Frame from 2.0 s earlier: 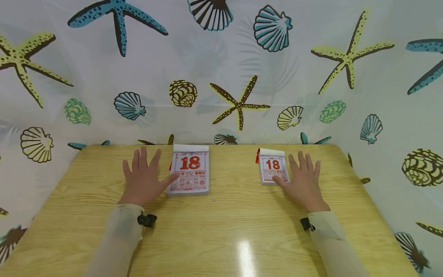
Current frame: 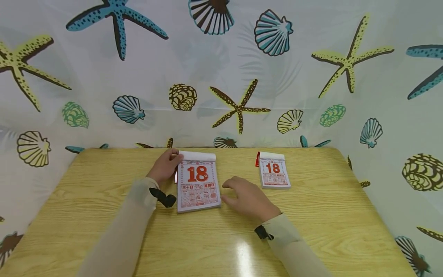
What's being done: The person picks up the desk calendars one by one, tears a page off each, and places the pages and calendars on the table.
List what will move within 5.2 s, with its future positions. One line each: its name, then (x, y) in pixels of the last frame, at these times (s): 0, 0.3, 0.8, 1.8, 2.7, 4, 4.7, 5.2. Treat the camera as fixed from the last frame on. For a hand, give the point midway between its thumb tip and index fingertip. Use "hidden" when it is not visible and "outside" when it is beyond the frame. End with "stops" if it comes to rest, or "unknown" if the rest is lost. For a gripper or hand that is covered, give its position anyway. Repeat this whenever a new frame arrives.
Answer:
large tear-off calendar: (198, 182) (204, 182) (224, 186) (235, 176) (235, 175) (231, 179) (221, 174) (221, 174)
large calendar page with red 18: (199, 185) (204, 187) (224, 191) (234, 182) (236, 179) (232, 182) (223, 178) (224, 176)
left hand: (175, 151) (180, 150) (195, 154) (206, 162) (209, 166) (204, 163) (197, 158) (196, 158)
right hand: (211, 187) (215, 176) (226, 158) (237, 153) (233, 158) (233, 158) (199, 190) (200, 191)

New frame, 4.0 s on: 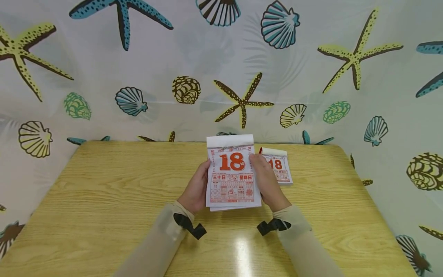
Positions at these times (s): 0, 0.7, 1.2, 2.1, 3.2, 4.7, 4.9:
large tear-off calendar: (233, 172) (223, 167) (223, 168) (223, 169) (225, 170) stops
large calendar page with red 18: (233, 175) (224, 171) (225, 169) (228, 165) (230, 162) hidden hidden
left hand: (206, 156) (199, 151) (198, 151) (199, 152) (201, 153) stops
right hand: (235, 152) (200, 183) (201, 184) (206, 170) (200, 166) (204, 154) (205, 152)

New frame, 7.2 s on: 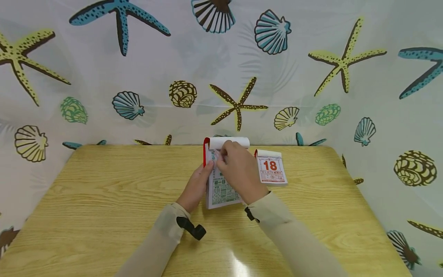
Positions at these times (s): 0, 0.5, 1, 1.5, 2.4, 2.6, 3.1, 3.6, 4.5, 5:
large calendar page with red 18: hidden hidden hidden hidden hidden hidden (243, 175) (246, 174) (251, 171) (239, 170)
right hand: (210, 154) (209, 153) (211, 156) (213, 154) (215, 152) (216, 150) (216, 150) (220, 154) (221, 152) (229, 151)

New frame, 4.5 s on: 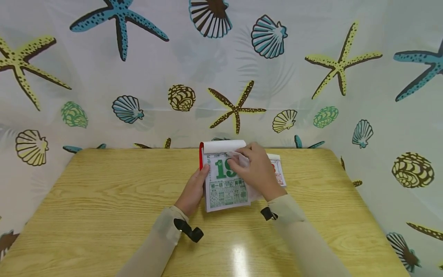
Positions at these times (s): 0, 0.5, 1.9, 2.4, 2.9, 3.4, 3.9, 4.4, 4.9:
large tear-off calendar: (226, 176) (223, 176) (223, 175) (226, 165) (204, 174) (184, 173) (170, 174) (164, 180) (164, 180)
large calendar page with red 18: (250, 174) (238, 173) (239, 175) (219, 190) (239, 182) (241, 183) (229, 182) (222, 182) (220, 181)
left hand: (202, 161) (201, 160) (205, 162) (204, 171) (184, 158) (162, 157) (150, 157) (150, 168) (155, 169)
right hand: (219, 155) (228, 154) (225, 149) (209, 155) (228, 152) (230, 156) (222, 160) (222, 163) (212, 182)

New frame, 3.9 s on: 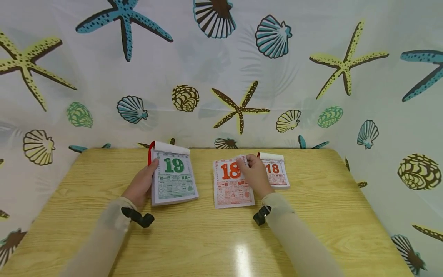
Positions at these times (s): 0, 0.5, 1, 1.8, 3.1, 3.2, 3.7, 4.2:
large tear-off calendar: (173, 174) (167, 180) (168, 180) (165, 178) (157, 176) stops
large calendar page with red 18: (233, 182) (226, 182) (224, 181) (223, 182) (207, 180) stops
left hand: (154, 157) (154, 167) (159, 169) (161, 170) (176, 174) stops
right hand: (226, 160) (225, 163) (215, 182) (213, 188) (198, 186) (197, 186) (198, 187) (209, 182)

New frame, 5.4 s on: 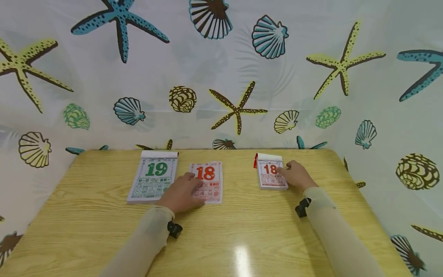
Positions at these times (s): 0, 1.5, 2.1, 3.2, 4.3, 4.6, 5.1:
small tear-off calendar: (272, 172) (262, 169) (235, 178) (218, 173) stops
left hand: (195, 186) (209, 181) (202, 161) (195, 160) (196, 165) stops
right hand: (265, 163) (261, 149) (236, 152) (202, 181) (201, 189) (204, 182) (205, 182)

